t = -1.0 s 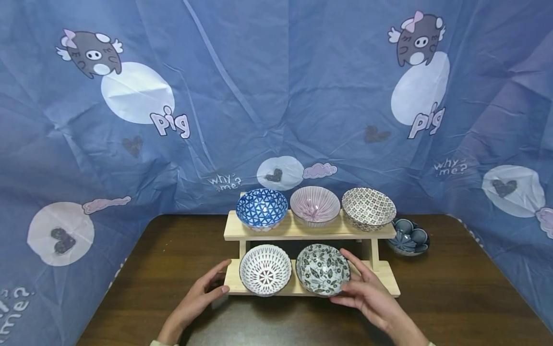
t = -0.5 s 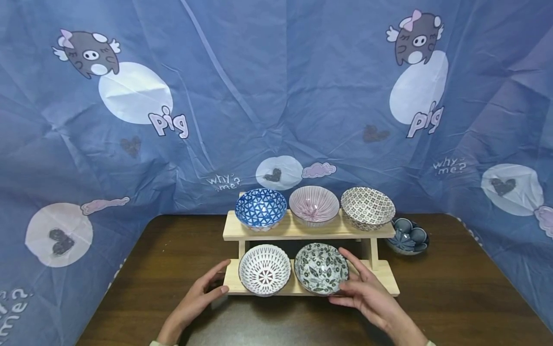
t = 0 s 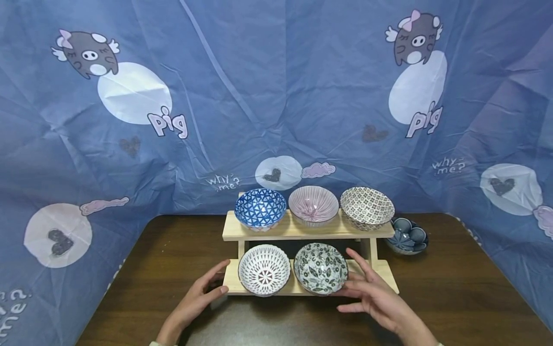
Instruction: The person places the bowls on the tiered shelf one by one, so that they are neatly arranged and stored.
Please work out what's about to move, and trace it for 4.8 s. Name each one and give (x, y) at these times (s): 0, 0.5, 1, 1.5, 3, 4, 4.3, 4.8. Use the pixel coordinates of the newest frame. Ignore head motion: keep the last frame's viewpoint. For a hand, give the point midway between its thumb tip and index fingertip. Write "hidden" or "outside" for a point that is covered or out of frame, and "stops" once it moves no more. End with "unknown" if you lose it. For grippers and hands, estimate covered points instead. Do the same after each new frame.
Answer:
right hand: (340, 259) (371, 257) (402, 253) (420, 254) (417, 240) (408, 234) stops

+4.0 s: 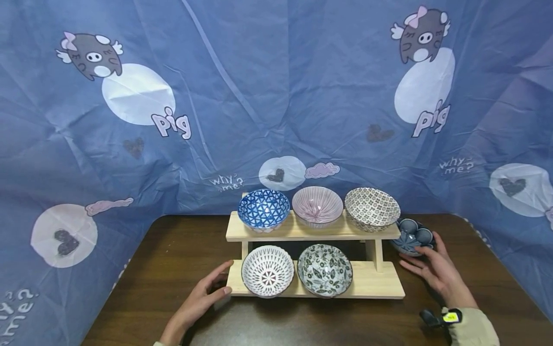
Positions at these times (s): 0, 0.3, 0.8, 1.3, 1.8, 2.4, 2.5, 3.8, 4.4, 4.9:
dark blue flower-patterned bowl: (412, 238) (412, 239) (413, 240) (418, 245) (423, 249) (431, 255) (432, 257) (438, 273) (430, 282) (418, 284)
right hand: (414, 235) (414, 236) (416, 239) (423, 244) (428, 246) (436, 251) (439, 252) (447, 268) (439, 275) (427, 277)

